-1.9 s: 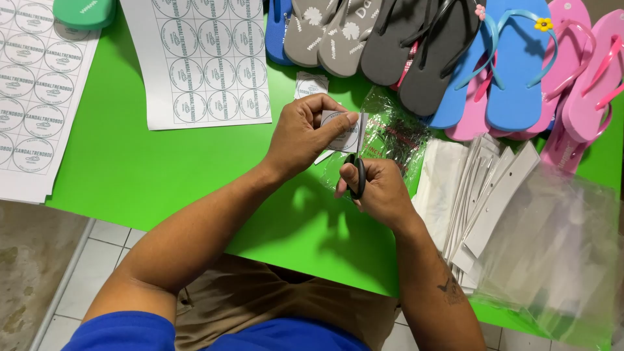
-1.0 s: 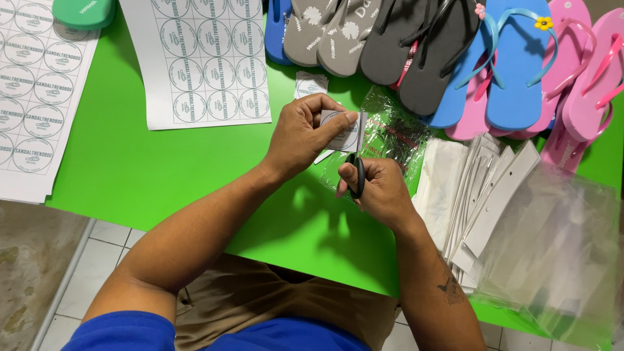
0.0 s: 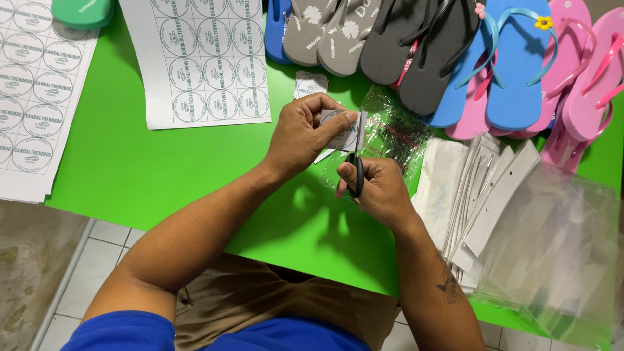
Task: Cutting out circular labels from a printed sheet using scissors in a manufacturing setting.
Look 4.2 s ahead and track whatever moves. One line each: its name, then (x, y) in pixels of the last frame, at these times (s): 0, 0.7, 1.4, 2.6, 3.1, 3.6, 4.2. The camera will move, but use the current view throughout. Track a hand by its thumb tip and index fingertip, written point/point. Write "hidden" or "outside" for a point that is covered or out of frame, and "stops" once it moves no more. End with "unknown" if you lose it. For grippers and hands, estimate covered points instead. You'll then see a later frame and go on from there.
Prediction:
black-handled scissors: (357, 158) (358, 154) (402, 138) (422, 137) (426, 137) (428, 136) (419, 136)
single square paper label: (340, 130) (336, 126) (328, 108) (362, 125) (363, 122) (304, 63) (311, 88)
left hand: (352, 115)/(349, 115) (350, 111)/(347, 112) (338, 94)/(332, 91) (347, 97)/(348, 111) (354, 122)/(350, 120) (293, 56)/(290, 72) (308, 74)/(304, 93)
right hand: (338, 162)/(342, 192) (344, 153)/(340, 189) (398, 132)/(365, 140) (381, 133)/(407, 127) (385, 131)/(409, 126) (392, 129)/(406, 131) (382, 134)/(399, 133)

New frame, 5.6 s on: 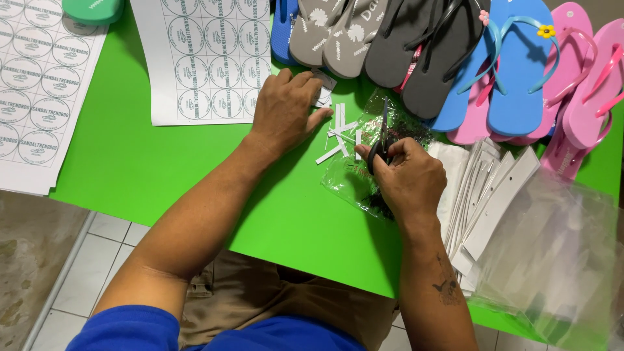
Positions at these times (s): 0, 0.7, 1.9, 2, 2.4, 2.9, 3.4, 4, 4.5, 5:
black-handled scissors: (381, 142) (375, 144) (371, 154) stops
small stack of cut paper labels: (321, 89) (324, 90) (358, 118) (354, 116) (352, 113) (350, 120) (359, 131) (363, 132) (363, 135) (359, 137)
left hand: (327, 109)/(317, 85) (326, 103)/(304, 83) (367, 133)/(357, 127) (365, 131)/(355, 125) (362, 128)/(355, 110) (355, 129)/(361, 114) (367, 145)/(360, 126) (370, 141)/(367, 127) (365, 117)/(367, 127) (353, 111)/(366, 126)
right hand: (361, 149)/(389, 159) (366, 156)/(379, 156) (361, 140)/(366, 143) (368, 136)/(365, 147) (369, 136)/(382, 120) (408, 127)/(417, 128) (381, 135)/(385, 128) (384, 134)/(388, 141) (369, 143)/(387, 127) (365, 146)/(384, 125)

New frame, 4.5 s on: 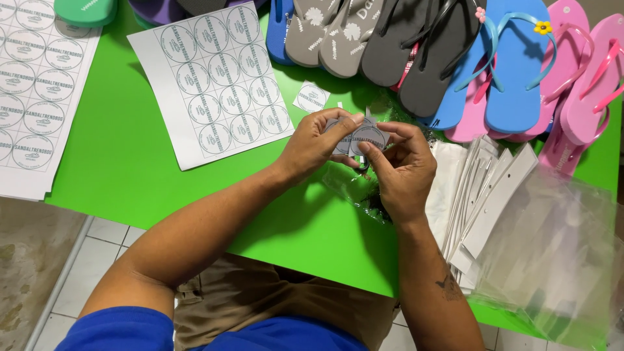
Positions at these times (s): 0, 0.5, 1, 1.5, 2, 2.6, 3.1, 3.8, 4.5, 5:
small stack of cut paper labels: (359, 137) (356, 138) (353, 140) (360, 132) (382, 128) (367, 148) (358, 127) (325, 107) (293, 83) (297, 87)
left hand: (361, 117)/(363, 127) (349, 112)/(363, 126) (345, 116)/(359, 125) (353, 130)/(360, 119) (344, 119)/(361, 107) (368, 151)/(369, 147) (362, 130)/(351, 129) (335, 91)/(324, 93) (286, 58)/(303, 52) (293, 91)/(305, 61)
right hand: (366, 143)/(383, 127) (362, 146)/(381, 124) (357, 148)/(375, 140) (369, 138)/(386, 128) (394, 127)/(390, 134) (426, 125)/(418, 132) (402, 126)/(406, 133) (398, 127)/(400, 131) stops

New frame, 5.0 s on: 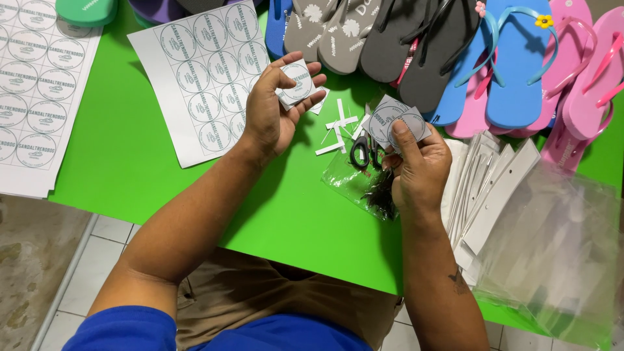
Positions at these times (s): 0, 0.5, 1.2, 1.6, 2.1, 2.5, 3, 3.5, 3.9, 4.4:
small stack of cut paper labels: (294, 83) (290, 92) (309, 109) (318, 120) (333, 131) (315, 115) (328, 122) (334, 128) (325, 127) (330, 138)
left hand: (291, 87)/(303, 58) (293, 68)/(302, 55) (335, 91)/(336, 84) (352, 104)/(349, 102) (364, 136)/(357, 131) (324, 97)/(320, 97) (367, 133)/(361, 124) (367, 135)/(366, 135) (355, 117)/(352, 123) (355, 111)/(353, 116)
right hand: (398, 124)/(402, 124) (396, 124)/(397, 124) (393, 125)/(390, 133) (380, 132)/(379, 140) (348, 151)/(361, 159) (362, 140)/(362, 138) (389, 126)/(384, 139) (399, 123)/(384, 138) (413, 119)/(402, 127) (382, 128)/(383, 130)

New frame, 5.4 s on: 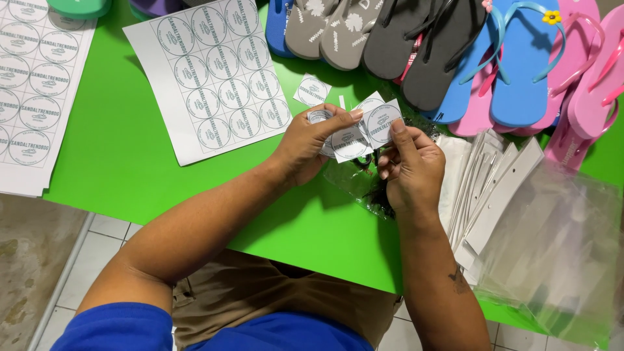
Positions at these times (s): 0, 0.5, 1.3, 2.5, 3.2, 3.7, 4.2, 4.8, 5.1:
small stack of cut paper labels: (346, 135) (344, 133) (353, 135) (341, 152) (352, 131) (315, 93) stops
left hand: (360, 115)/(350, 118) (352, 114)/(347, 114) (342, 90)/(347, 112) (361, 149)/(368, 141) (351, 128)/(365, 102) (318, 74)/(297, 50) (322, 88)/(305, 65) (139, 46)/(73, 15) (130, 28)/outside
right hand: (398, 123)/(392, 136) (411, 121)/(398, 132) (381, 132)/(380, 139) (330, 175)/(347, 115) (357, 141)/(354, 141) (363, 137)/(372, 122) (364, 137)/(368, 129) stops

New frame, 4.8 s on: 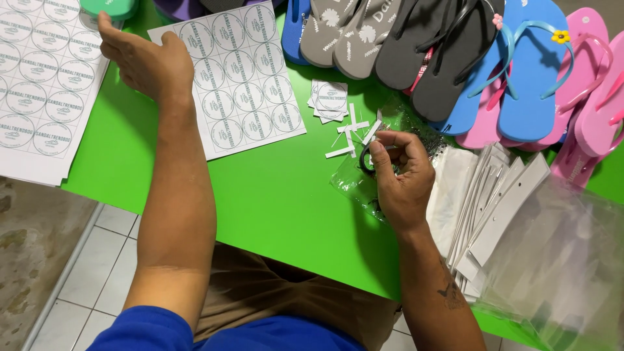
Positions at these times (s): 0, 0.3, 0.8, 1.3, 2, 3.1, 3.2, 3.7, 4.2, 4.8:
printed sheet of twelve round labels: (228, 81) (231, 84) (249, 61) (305, 100) (504, 96) (515, 94) (515, 94) (514, 95) (462, 89) (394, 67)
small stack of cut paper labels: (329, 100) (329, 100) (329, 100) (338, 99) (349, 98) (332, 89) (332, 90) (331, 89) (324, 85) hidden
left hand: (161, 48)/(104, 17) (156, 32)/outside (144, 3)/outside (241, 26)/(221, 4) (349, 130)/(355, 109) (342, 118)/(354, 113) (342, 122)/(359, 116) (335, 122)/(367, 119) (391, 132)/(388, 110) (325, 62)/(329, 55)
right hand: (374, 144)/(378, 137) (375, 145)/(379, 138) (379, 144)/(379, 137) (429, 183)/(386, 116) (496, 150)/(492, 150) (490, 140)/(495, 158) (489, 137)/(500, 152) (490, 133)/(504, 144) (443, 128)/(453, 136) (433, 131)/(432, 133)

